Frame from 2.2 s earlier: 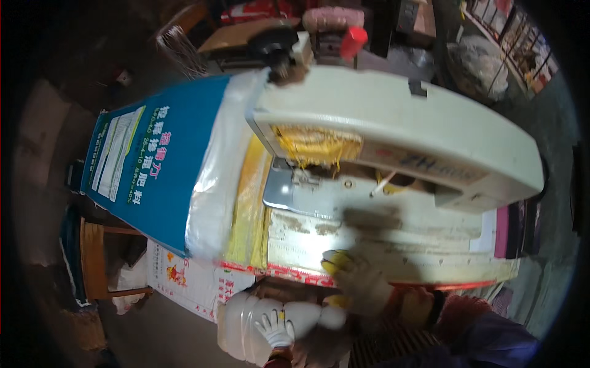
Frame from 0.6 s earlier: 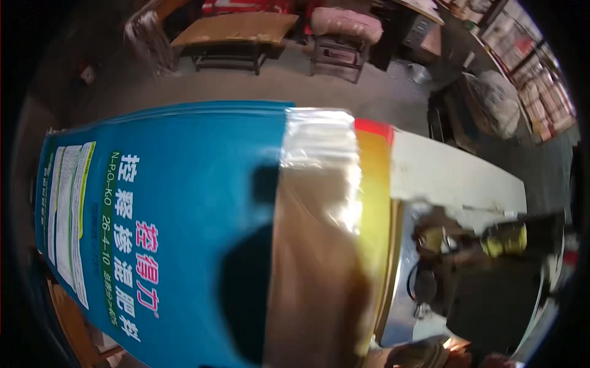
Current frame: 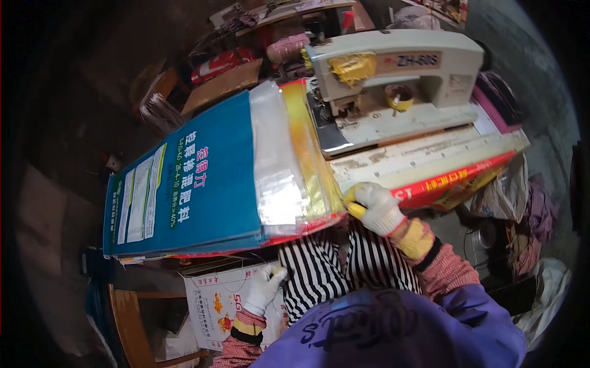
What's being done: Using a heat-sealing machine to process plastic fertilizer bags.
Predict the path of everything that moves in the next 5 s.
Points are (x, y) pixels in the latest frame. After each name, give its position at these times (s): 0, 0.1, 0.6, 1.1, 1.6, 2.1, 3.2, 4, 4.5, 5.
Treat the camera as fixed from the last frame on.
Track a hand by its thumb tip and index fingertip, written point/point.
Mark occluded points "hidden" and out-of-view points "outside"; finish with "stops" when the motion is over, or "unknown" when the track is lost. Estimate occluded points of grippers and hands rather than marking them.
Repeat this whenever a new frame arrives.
teal fertilizer bag with clear liner: (203, 179) (203, 179) (205, 177) (201, 174) (199, 178) (195, 175) (204, 184) (190, 175) (187, 188) (191, 193)
left hand: (283, 271)/(282, 273) (278, 252)/(277, 254) (273, 220)/(268, 219) (272, 252)/(274, 249) (258, 195)/(257, 190) (261, 180)/(259, 182) (192, 159)/(197, 161) (200, 148)/(202, 148) (263, 140)/(261, 142) (266, 142)/(267, 141)
right hand: (347, 208)/(349, 201) (337, 205)/(339, 201) (307, 183)/(308, 187) (285, 180)/(291, 188) (273, 181)/(279, 181) (263, 171)/(273, 174) (265, 182)/(277, 174) (270, 154)/(285, 139) (282, 151)/(297, 146) (280, 133)/(296, 128)

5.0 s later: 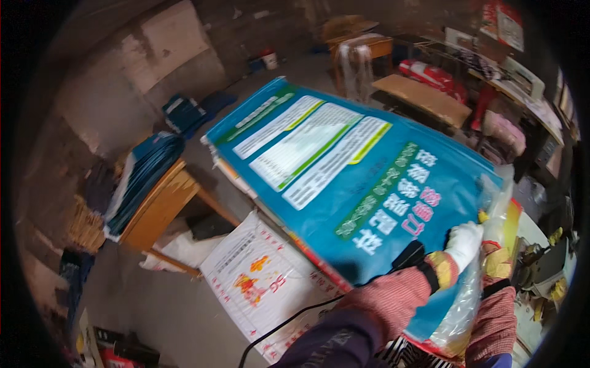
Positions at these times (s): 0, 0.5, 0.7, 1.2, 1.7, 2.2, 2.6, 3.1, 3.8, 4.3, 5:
teal fertilizer bag with clear liner: (364, 189) (384, 195) (401, 199) (407, 199) (402, 200) (404, 196) (391, 194) (393, 195) (393, 199) (408, 209) (397, 205)
left hand: (471, 234)/(471, 234) (467, 237)/(464, 237) (461, 234)/(457, 231) (453, 231)/(452, 226) (453, 230)/(451, 222) (456, 231)/(454, 226) (456, 232)/(455, 226) (456, 227)/(458, 218) (455, 226)/(458, 216) (458, 222)/(447, 221) (482, 204)/(482, 193)
right hand: (482, 237)/(490, 243) (448, 289)/(455, 289) (474, 237)/(475, 235) (454, 266)/(461, 258) (475, 232)/(487, 225) (461, 253)/(474, 249) (475, 203)/(493, 203) (438, 317)/(445, 309) (458, 260)/(465, 252) (471, 320)/(470, 314) (456, 253)/(455, 254)

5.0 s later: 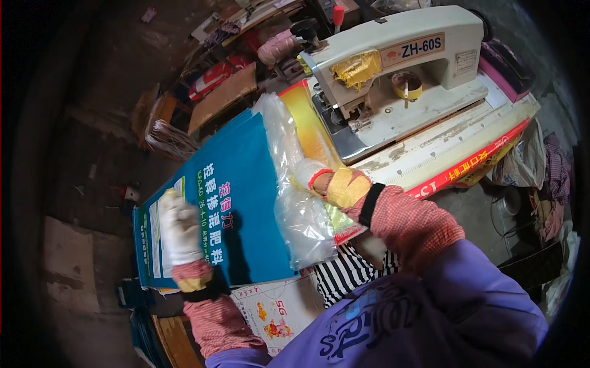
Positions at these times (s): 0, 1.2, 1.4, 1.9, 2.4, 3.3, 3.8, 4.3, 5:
teal fertilizer bag with clear liner: (217, 212) (222, 212) (216, 208) (246, 245) (243, 250) (273, 216) (281, 222) (330, 228) (325, 224)
left hand: (174, 196)/(174, 189) (186, 199)/(190, 198) (145, 232)/(148, 228) (249, 206)/(241, 188) (223, 143)/(230, 129) (239, 58)/(239, 58) (233, 62)/(228, 66) (305, 118)/(307, 111) (311, 137)/(314, 137)
right hand: (289, 175)/(295, 174) (250, 237)/(252, 231) (251, 148)/(251, 159) (228, 180)/(224, 172) (231, 225)/(233, 222) (384, 188)/(388, 166) (338, 210)/(341, 203) (394, 228)/(388, 218) (407, 222)/(418, 245)

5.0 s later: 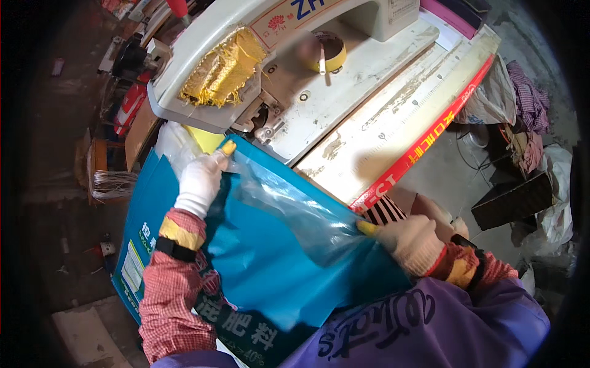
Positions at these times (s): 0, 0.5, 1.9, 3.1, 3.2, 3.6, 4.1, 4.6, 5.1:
teal fertilizer bag with clear liner: (272, 262) (212, 206) (217, 184) (191, 209) (186, 176) (162, 184) (187, 230) (202, 248) (207, 258)
left hand: (223, 160)/(226, 157) (154, 108)/(157, 98) (295, 279)/(248, 269) (319, 317)/(306, 316) (271, 311)/(254, 312) (279, 284)/(257, 276) (248, 354)/(238, 354) (323, 343)/(316, 345) (204, 243)/(211, 203)
right hand: (368, 227)/(389, 241) (266, 166)/(274, 164) (257, 165)/(248, 157) (264, 181)/(268, 171) (266, 182)/(268, 168) (253, 181)/(257, 179) (263, 196)/(264, 189) (254, 194)/(256, 186) (257, 194)/(259, 185)

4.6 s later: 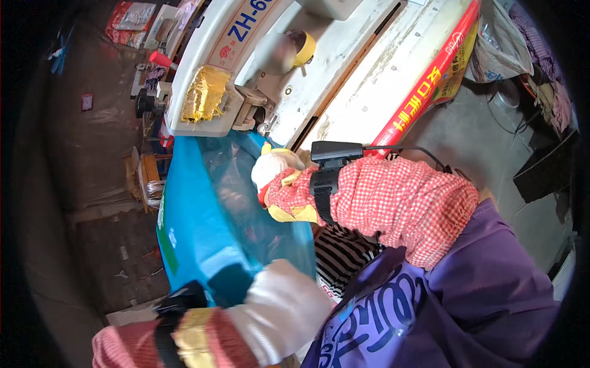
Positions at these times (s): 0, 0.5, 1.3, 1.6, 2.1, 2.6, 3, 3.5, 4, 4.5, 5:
teal fertilizer bag with clear liner: (217, 221) (233, 234) (237, 233) (223, 206) (221, 204) (218, 205) (215, 211) (217, 212) (196, 195) (170, 193) (165, 216)
left hand: (301, 301)/(296, 303) (204, 211)/(205, 183) (266, 214)/(246, 195) (284, 228)/(263, 215) (260, 219)/(259, 218) (267, 221)/(267, 221) (263, 206)/(266, 187) (287, 205)/(297, 194) (315, 237)/(291, 222) (240, 170)/(238, 168) (150, 318)/(130, 317)
right hand: (267, 179)/(270, 172) (271, 178)/(274, 171) (320, 198)/(320, 188) (312, 201)/(313, 165) (301, 168)/(302, 153) (273, 168)/(272, 159) (299, 177)/(298, 164) (309, 196)/(317, 197) (295, 173)/(307, 174) (267, 181)/(274, 182) (241, 191)/(237, 192)

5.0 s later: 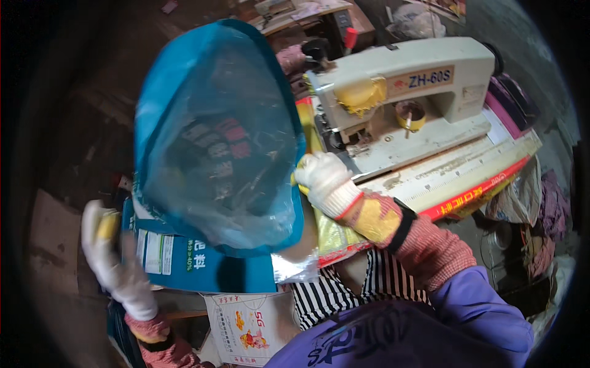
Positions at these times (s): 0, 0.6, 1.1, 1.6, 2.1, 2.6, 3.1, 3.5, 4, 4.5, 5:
teal fertilizer bag with clear liner: (217, 147) (221, 152) (211, 220) (243, 213) (259, 193) (244, 194) (249, 203) (249, 203) (236, 198) (282, 204) (280, 211)
white pen: (408, 121) (408, 121) (408, 121) (408, 121) (408, 121) (402, 117) (392, 230) (404, 228) (409, 205) (409, 199) (405, 204)
left hand: (124, 233)/(106, 212) (106, 182)/(109, 173) (200, 313)/(192, 297) (127, 299)/(135, 292) (311, 281)/(313, 278) (294, 248)/(288, 240) (365, 243)/(362, 229) (366, 237)/(361, 213) (313, 184)/(309, 164) (354, 240)/(364, 226) (362, 242)/(379, 231)
right hand: (306, 182)/(300, 180) (399, 179)/(403, 147) (367, 176)/(363, 171) (375, 196)/(367, 188) (342, 220)/(340, 209) (406, 123)/(404, 118) (396, 233)/(393, 226) (387, 231)/(381, 228) (399, 206)/(393, 201) (401, 197)/(397, 194) (390, 206)/(389, 204)

